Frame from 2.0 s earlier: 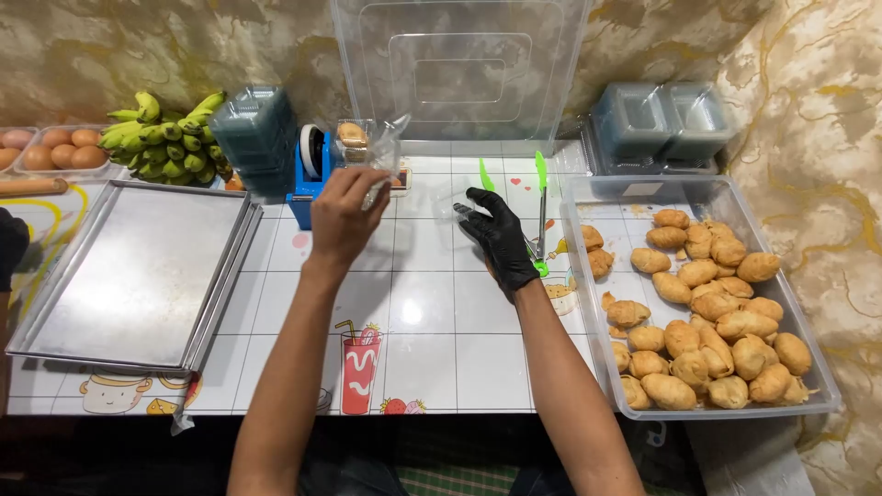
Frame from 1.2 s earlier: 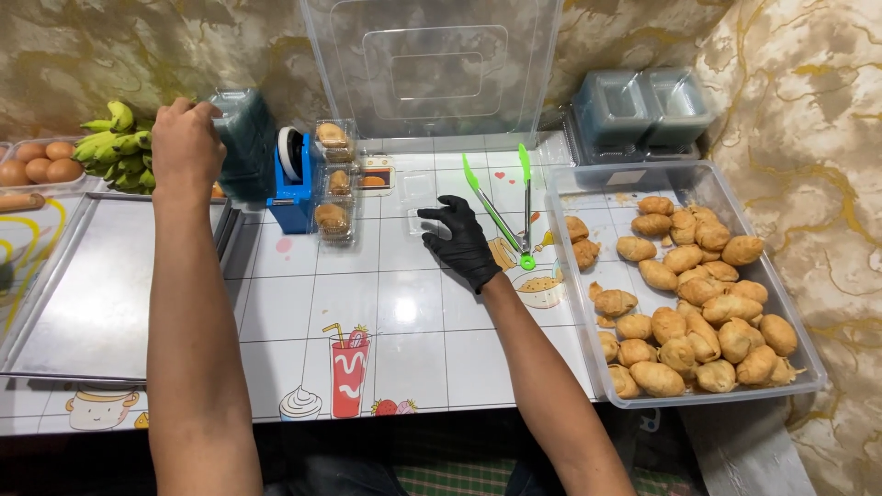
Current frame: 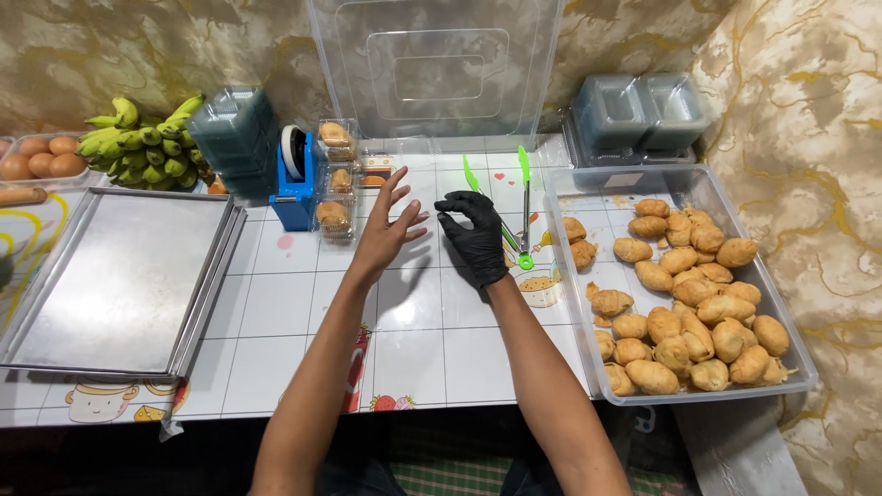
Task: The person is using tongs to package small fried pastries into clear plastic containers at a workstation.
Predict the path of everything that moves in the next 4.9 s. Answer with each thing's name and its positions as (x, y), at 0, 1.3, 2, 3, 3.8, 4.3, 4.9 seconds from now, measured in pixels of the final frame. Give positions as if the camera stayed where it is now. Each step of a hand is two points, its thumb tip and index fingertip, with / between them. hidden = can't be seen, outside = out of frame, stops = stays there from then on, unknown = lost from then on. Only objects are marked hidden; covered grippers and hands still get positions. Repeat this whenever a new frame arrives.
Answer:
clear plastic clamshell container: (419, 207) (420, 223) (422, 218) (427, 218) (426, 218) (422, 226) (425, 227)
green-tipped metal tongs: (510, 207) (501, 171) (528, 130) (700, 286) (708, 268) (704, 229) (485, 208)
oval fried pastry: (628, 327) (628, 327) (628, 327) (628, 327) (630, 284) (618, 244) (437, 240)
ragged fried pastry: (611, 302) (611, 302) (611, 302) (610, 296) (598, 271) stops
left hand: (416, 202)/(405, 167) (420, 247)/(424, 204) (421, 242)/(426, 205) (421, 247)/(424, 209) (423, 246)/(426, 207) (416, 239)/(427, 209) (412, 235)/(425, 210)
right hand: (440, 213)/(439, 204) (487, 189)/(498, 187) (523, 161)/(545, 77) (701, 300)/(688, 276) (712, 276)/(700, 246) (717, 245)/(688, 213) (497, 212)/(490, 206)

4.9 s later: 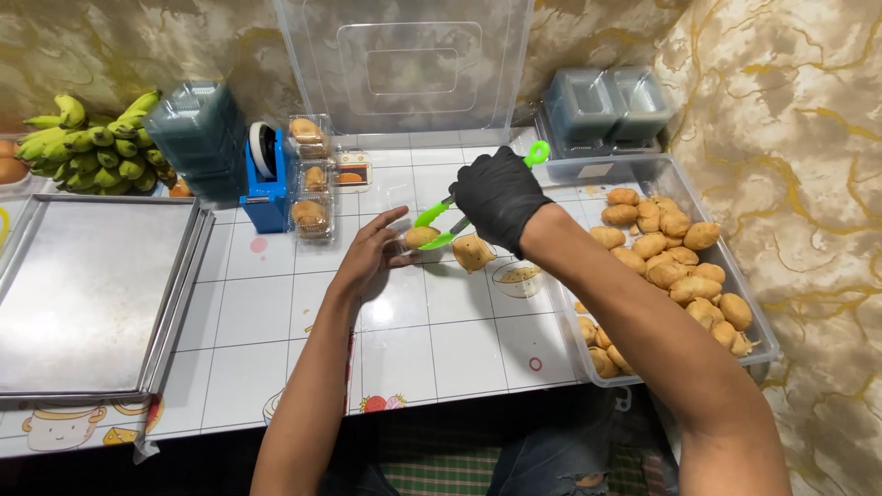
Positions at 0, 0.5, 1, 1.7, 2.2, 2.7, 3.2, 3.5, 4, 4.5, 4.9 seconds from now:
green-tipped metal tongs: (469, 204) (467, 198) (467, 166) (485, 235) (491, 245) (479, 219) (479, 200) (484, 198) stops
right hand: (481, 208)/(474, 201) (470, 195)/(474, 194) (461, 185)/(481, 150) (477, 256)/(503, 211) (490, 269)/(506, 219) (461, 237)/(496, 198) (463, 217)/(502, 189) (463, 216)/(506, 186) (413, 209)/(420, 198) (424, 225)/(423, 214) (425, 227)/(425, 213)

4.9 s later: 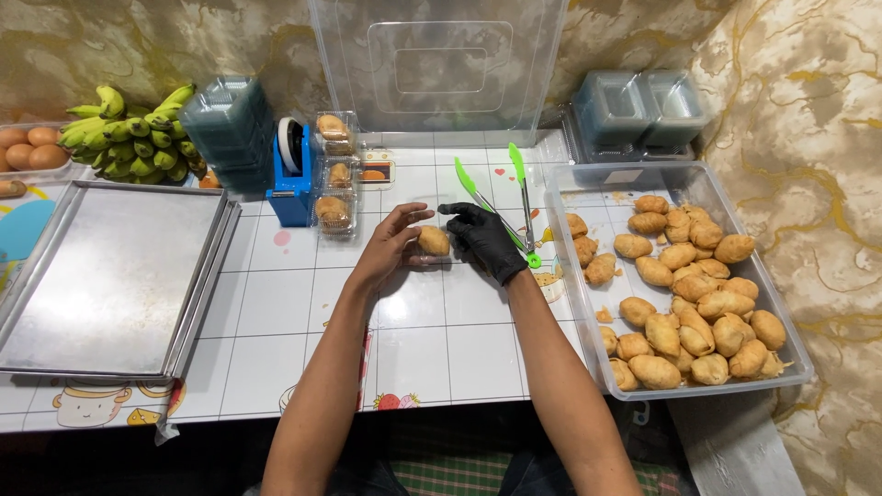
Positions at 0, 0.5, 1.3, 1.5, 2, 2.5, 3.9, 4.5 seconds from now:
left hand: (418, 230)/(425, 204) (412, 222)/(432, 214) (437, 238)/(421, 208) (438, 237)/(421, 214) (419, 214)/(417, 211) (339, 187)/(347, 181) (276, 194)/(287, 206) (280, 207)/(287, 222)
right hand: (446, 227)/(446, 212) (452, 224)/(445, 214) (440, 229)/(450, 206) (443, 230)/(455, 207) (474, 198)/(478, 200) (458, 211)/(462, 203) (447, 258)/(460, 211) (447, 258)/(461, 211)

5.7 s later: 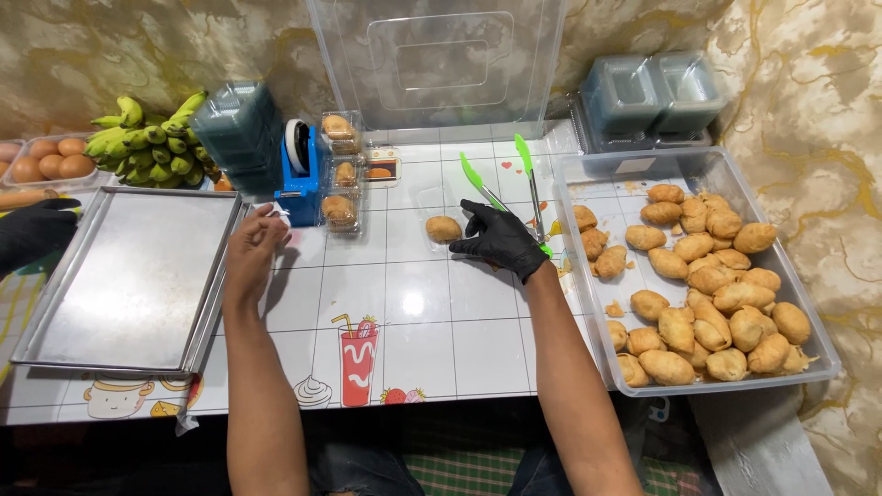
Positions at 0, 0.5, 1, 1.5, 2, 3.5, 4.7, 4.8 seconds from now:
clear plastic clamshell container: (441, 223) (441, 223) (443, 223) (447, 231) (450, 249) (455, 263) (429, 236) (429, 236)
oval fried pastry: (442, 229) (442, 229) (444, 229) (451, 239) (448, 245) (455, 261) (430, 233) (429, 233)
left hand: (280, 220)/(289, 230) (418, 229)/(404, 191) (422, 218)/(409, 177) (415, 208)/(401, 178) (462, 256)/(438, 199) (457, 265)/(443, 197) (440, 233)/(428, 204) (439, 231)/(428, 204)
right hand: (452, 251)/(464, 205) (462, 217)/(466, 210) (459, 205)/(461, 208) (462, 215)/(458, 208) (460, 250)/(467, 242) (444, 213)/(445, 194) (461, 214)/(459, 211) (454, 221)/(455, 218)

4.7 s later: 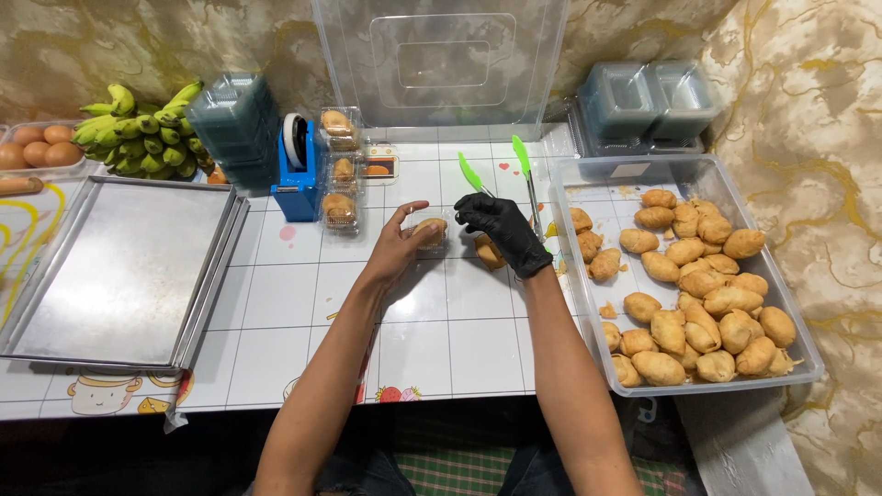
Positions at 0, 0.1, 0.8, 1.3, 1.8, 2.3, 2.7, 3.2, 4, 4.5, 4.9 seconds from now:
clear plastic clamshell container: (429, 234) (428, 234) (428, 233) (427, 233) (423, 232) (417, 227) (410, 224) (410, 224) (416, 226) (419, 229) (413, 224)
oval fried pastry: (429, 231) (428, 231) (428, 231) (427, 230) (423, 229) (417, 225) stops
left hand: (439, 232)/(428, 202) (438, 230)/(427, 202) (437, 232)/(424, 203) (439, 232)/(424, 203) (439, 234)/(421, 204) (434, 229)/(411, 198) (427, 224)/(404, 192) (427, 224)/(405, 192) (430, 226)/(412, 194) (435, 228)/(416, 195) (430, 224)/(409, 195)
right hand: (460, 213)/(458, 210) (454, 220)/(454, 217) (452, 228)/(456, 223) (448, 231)/(454, 229) (451, 227)/(455, 226) (458, 220)/(457, 208) (462, 209)/(462, 179) (453, 220)/(453, 196) (444, 224)/(445, 202) (439, 224)/(440, 204) (459, 211)/(464, 190)

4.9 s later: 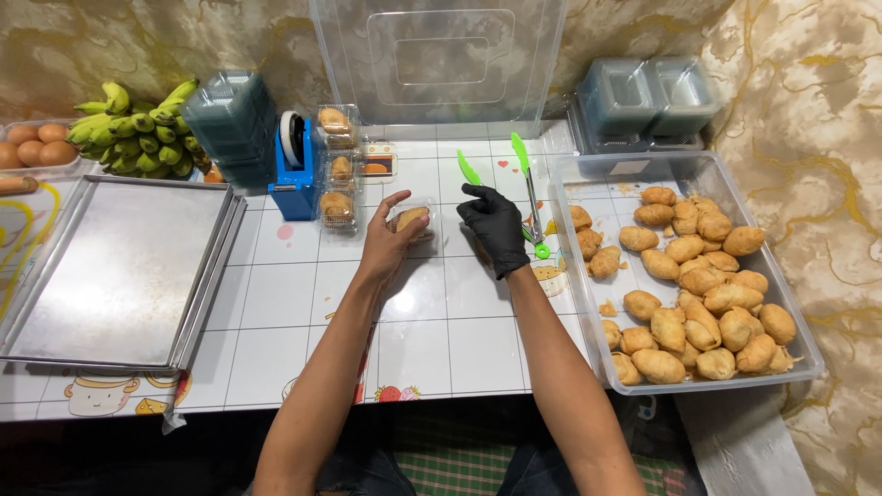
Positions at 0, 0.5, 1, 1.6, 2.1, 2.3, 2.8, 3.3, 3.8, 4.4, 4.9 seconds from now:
right hand: (459, 209)/(464, 187) (441, 218)/(448, 192) (442, 219)/(447, 194) (441, 225)/(445, 196) stops

